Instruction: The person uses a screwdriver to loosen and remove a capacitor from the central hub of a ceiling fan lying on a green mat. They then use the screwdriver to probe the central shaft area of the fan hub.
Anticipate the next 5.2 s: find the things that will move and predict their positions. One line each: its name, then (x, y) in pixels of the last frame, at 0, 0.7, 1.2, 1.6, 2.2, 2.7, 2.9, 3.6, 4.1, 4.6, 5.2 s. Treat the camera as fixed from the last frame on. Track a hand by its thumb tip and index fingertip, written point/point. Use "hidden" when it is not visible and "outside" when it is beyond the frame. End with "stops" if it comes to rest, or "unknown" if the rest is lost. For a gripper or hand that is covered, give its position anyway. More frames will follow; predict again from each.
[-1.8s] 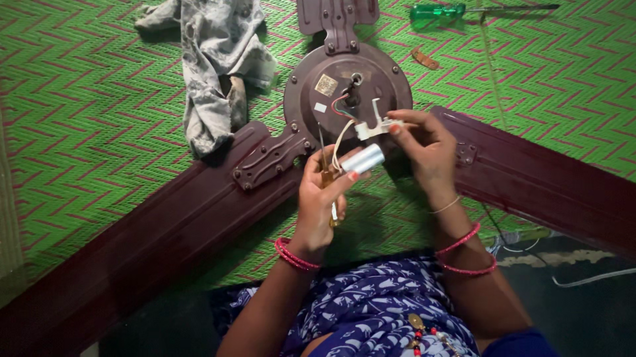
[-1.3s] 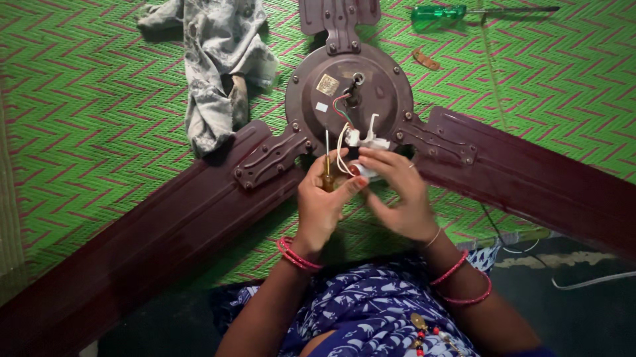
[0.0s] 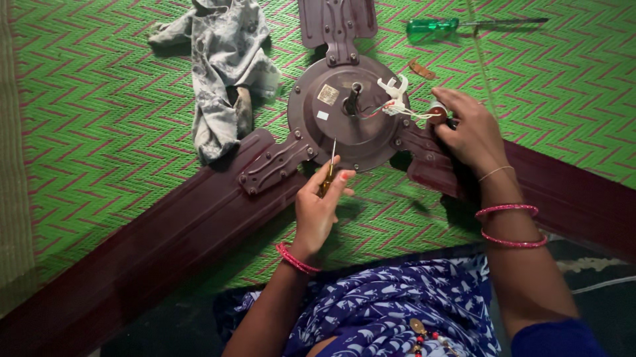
yellow-handled screwdriver: (327, 178) (319, 167) (191, 125) (201, 126) (265, 124) (281, 140) (283, 140) (291, 157) (277, 133) (295, 113) (307, 110)
silver cylindrical capacitor: (437, 112) (415, 92) stops
left hand: (343, 174)/(337, 157) (328, 174)/(320, 143) (197, 147)/(196, 123) (206, 132)/(199, 110) (271, 125)/(255, 110) (283, 148)/(272, 131) (287, 150)/(277, 132) (299, 163)/(278, 139) (281, 144)/(250, 116) (302, 122)/(278, 96) (314, 121)/(294, 91)
right hand: (439, 126)/(434, 90) (367, 168)/(363, 154) (355, 175)/(348, 160) (340, 183)/(334, 159) (344, 177)/(341, 155) (344, 179)/(341, 157) (343, 179)/(341, 158) (342, 181)/(339, 161) (371, 149)/(370, 137) (365, 132)/(360, 126) (355, 119)/(352, 103)

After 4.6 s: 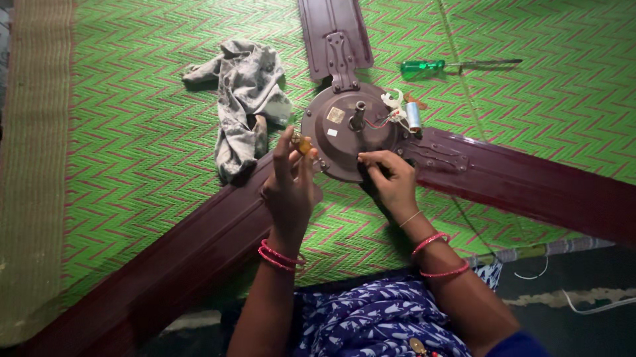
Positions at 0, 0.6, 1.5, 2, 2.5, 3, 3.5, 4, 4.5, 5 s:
yellow-handled screwdriver: (303, 146) (314, 142) (318, 138) (317, 137) (316, 139) (317, 146) (319, 146) (311, 148) (321, 148) (318, 142)
left hand: (309, 154)/(288, 130) (321, 153)/(302, 125) (317, 144)/(306, 124) (322, 147)/(312, 126) (319, 149)/(319, 142) (325, 154)/(313, 140) (327, 153)/(319, 148) (328, 150)/(310, 134) (332, 155)/(314, 147) (322, 152)/(315, 140)
right hand: (369, 162)/(364, 157) (359, 150)/(356, 136) (324, 137)/(306, 115) (318, 140)/(309, 118) (322, 146)/(302, 125) (315, 145)/(300, 128) (317, 146)/(307, 120) (304, 143)/(294, 125) (311, 134)/(302, 124) (305, 134)/(293, 124)

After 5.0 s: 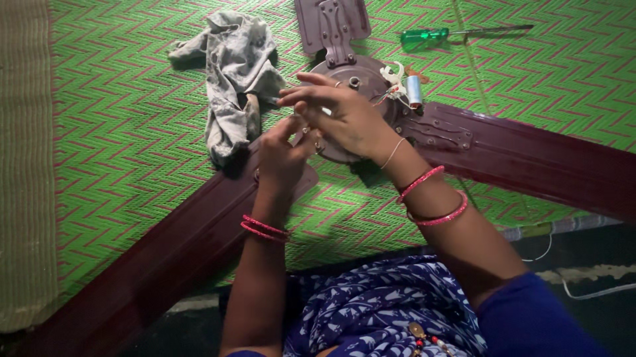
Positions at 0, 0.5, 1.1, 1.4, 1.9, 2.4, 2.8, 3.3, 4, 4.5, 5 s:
yellow-handled screwdriver: (312, 121) (317, 130) (314, 118) (316, 114) (315, 121) (318, 119) (323, 116) (309, 120) (307, 128) (345, 139) (374, 126)
left hand: (317, 132)/(310, 119) (320, 136)/(312, 134) (318, 136)/(310, 127) (320, 136)/(311, 130) (326, 134)/(307, 129) (324, 134)/(319, 126) (327, 136)/(319, 131) (327, 132)/(305, 135) (318, 143)/(308, 137) (342, 171)/(338, 163) (318, 156)/(320, 150)
right hand: (296, 113)/(283, 103) (299, 116)/(292, 106) (295, 119)/(289, 113) (292, 119)/(291, 114) (299, 94)/(276, 64) (297, 96)/(302, 69) (342, 121)/(347, 114) (331, 176)/(332, 169) (332, 175)/(332, 170) (358, 153)/(359, 139) (372, 147)/(381, 128)

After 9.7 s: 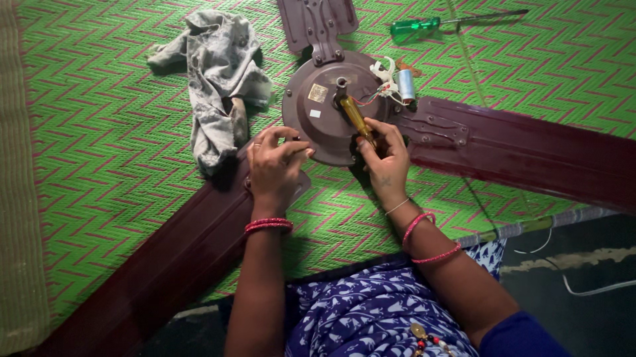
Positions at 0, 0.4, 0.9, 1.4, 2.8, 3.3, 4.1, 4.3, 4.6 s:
left hand: (311, 154)/(307, 148) (309, 154)/(310, 144) (311, 153)/(308, 140) (316, 152)/(302, 142) (312, 153)/(308, 138) (313, 152)/(307, 143) (316, 153)/(301, 134) (312, 155)/(308, 141) (312, 151)/(306, 146)

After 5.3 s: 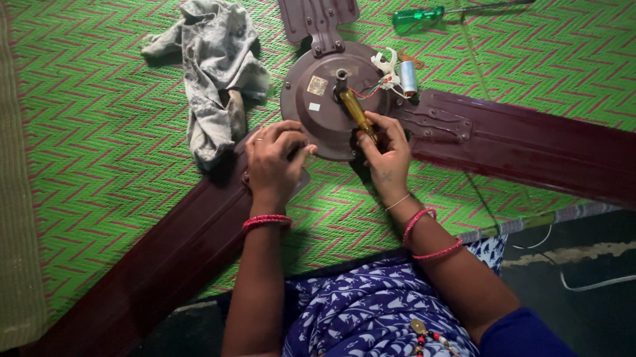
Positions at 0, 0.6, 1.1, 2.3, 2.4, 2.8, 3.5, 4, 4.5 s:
small metal screw: (306, 143) (305, 143) (306, 142) (305, 142) (305, 142) (306, 143) (309, 145) (303, 139) (290, 133)
left hand: (314, 149)/(304, 138) (316, 150)/(302, 135) (313, 146)/(302, 142) (315, 149)/(302, 136) (315, 149)/(304, 130) (313, 146)/(304, 141) (315, 147)/(307, 141) (306, 138)/(298, 135) (282, 139)/(282, 124)

